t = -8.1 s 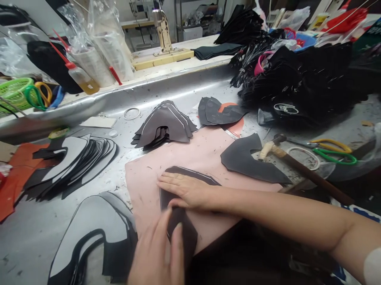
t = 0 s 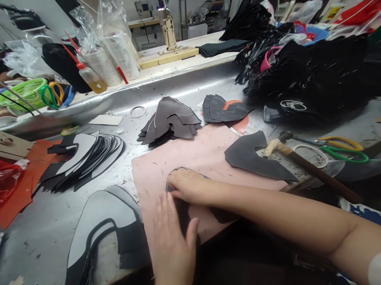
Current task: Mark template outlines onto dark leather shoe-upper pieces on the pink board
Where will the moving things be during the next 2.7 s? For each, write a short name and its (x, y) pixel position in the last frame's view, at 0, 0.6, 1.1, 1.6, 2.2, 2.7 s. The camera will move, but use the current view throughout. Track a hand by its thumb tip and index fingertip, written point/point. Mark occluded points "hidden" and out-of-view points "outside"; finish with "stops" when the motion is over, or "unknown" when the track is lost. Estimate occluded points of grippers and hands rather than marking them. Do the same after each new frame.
dark leather shoe-upper piece: (182, 202) (191, 184) (192, 178) (195, 177) (192, 177) (190, 178)
left hand: (190, 223)/(172, 199) (235, 215)/(232, 194) (230, 204)/(230, 197) (230, 193)/(227, 193) (225, 193)/(219, 192) (223, 194)/(220, 193)
right hand: (169, 196)/(172, 189) (216, 164)/(213, 167) (249, 203)/(245, 201) (237, 191)/(230, 189) (236, 192)/(231, 189) (241, 181)/(233, 184)

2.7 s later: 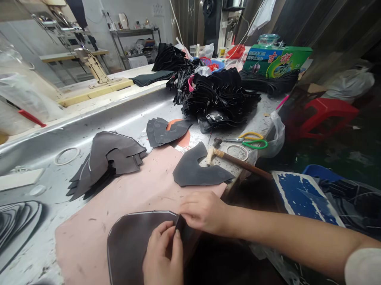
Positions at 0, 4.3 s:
dark leather shoe-upper piece: (132, 236) (100, 159)
left hand: (176, 234)/(177, 232) (73, 250)/(74, 237)
right hand: (185, 214)/(181, 220) (192, 168)/(189, 168)

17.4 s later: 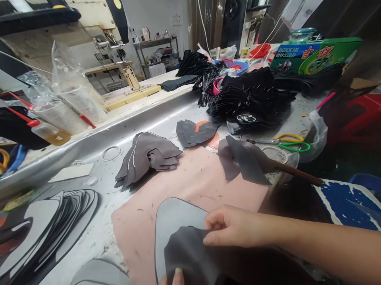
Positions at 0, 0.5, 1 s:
light grey black-edged shoe upper: (176, 215) (157, 214) (157, 212)
dark leather shoe-upper piece: (193, 253) (179, 222) (178, 219)
right hand: (204, 243)/(216, 241) (192, 211)/(200, 215) (191, 211)/(199, 215)

